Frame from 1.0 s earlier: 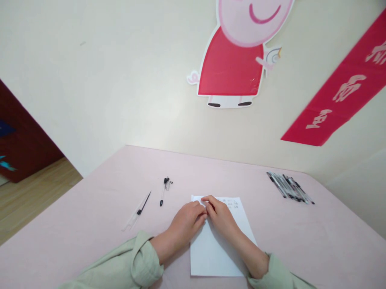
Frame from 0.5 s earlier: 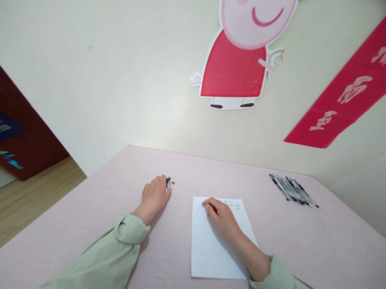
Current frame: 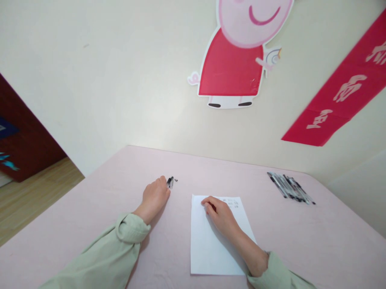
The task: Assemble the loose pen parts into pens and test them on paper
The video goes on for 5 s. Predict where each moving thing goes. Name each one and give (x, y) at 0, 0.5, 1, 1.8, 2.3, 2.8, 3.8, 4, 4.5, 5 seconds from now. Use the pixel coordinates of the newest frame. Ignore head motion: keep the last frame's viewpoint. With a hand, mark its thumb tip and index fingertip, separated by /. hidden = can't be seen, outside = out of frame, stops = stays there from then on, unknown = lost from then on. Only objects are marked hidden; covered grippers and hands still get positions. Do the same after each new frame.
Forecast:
clear pen barrel with black grip: (169, 181) (165, 182) (190, 216) hidden hidden (169, 188) stops
thin pen refill: hidden hidden (203, 200) (205, 215) (208, 214) (208, 202) (203, 204) (202, 205) (197, 192) (175, 165)
small pen tip cone: (176, 180) (176, 180) (176, 180) (183, 183) (188, 185) (200, 195) (201, 203) (201, 203) (189, 191) (187, 189)
left hand: (165, 188)/(165, 184) (165, 184)/(164, 186) (200, 207)/(198, 210) (176, 184)/(178, 179) (185, 187)/(188, 187) (195, 197)/(198, 198) (197, 204)/(199, 206) (199, 205)/(200, 207) (188, 193)/(190, 194) (166, 174)/(167, 175)
right hand: (208, 205)/(202, 206) (208, 205)/(202, 206) (200, 200)/(201, 206) (201, 200)/(197, 201) (203, 199)/(197, 202) (207, 203)/(201, 200) (208, 207)/(206, 208) (208, 207)/(206, 208) (213, 197)/(213, 186) (185, 212)/(176, 205)

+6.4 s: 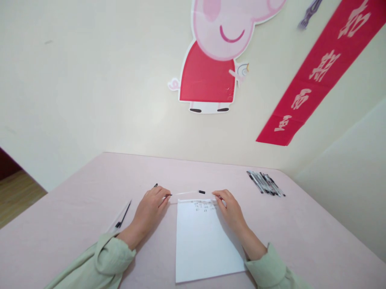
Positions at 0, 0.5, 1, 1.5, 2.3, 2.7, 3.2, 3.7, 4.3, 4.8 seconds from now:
clear pen barrel with black grip: (210, 194) (210, 195) (210, 196) (196, 205) (194, 207) (193, 204) (193, 205) (193, 205) (194, 206) (205, 209)
thin pen refill: (183, 193) (184, 194) (185, 196) (192, 207) hidden hidden hidden hidden hidden hidden
small pen tip cone: (169, 195) (170, 196) (171, 199) (180, 208) hidden hidden hidden hidden hidden hidden
left hand: (168, 197)/(170, 199) (169, 199)/(171, 200) (170, 200)/(172, 202) (178, 209)/(180, 207) (177, 209)/(178, 211) (177, 207)/(178, 210) (176, 207)/(178, 210) (177, 206)/(179, 208) (180, 208)/(179, 213) (191, 224)/(189, 223)
right hand: (218, 199)/(212, 196) (219, 199)/(212, 196) (219, 198)/(212, 195) (205, 207)/(198, 204) (204, 205)/(204, 213) (205, 202)/(206, 209) (206, 200)/(205, 208) (205, 202)/(206, 211) (206, 202)/(207, 209) (196, 209)/(199, 215)

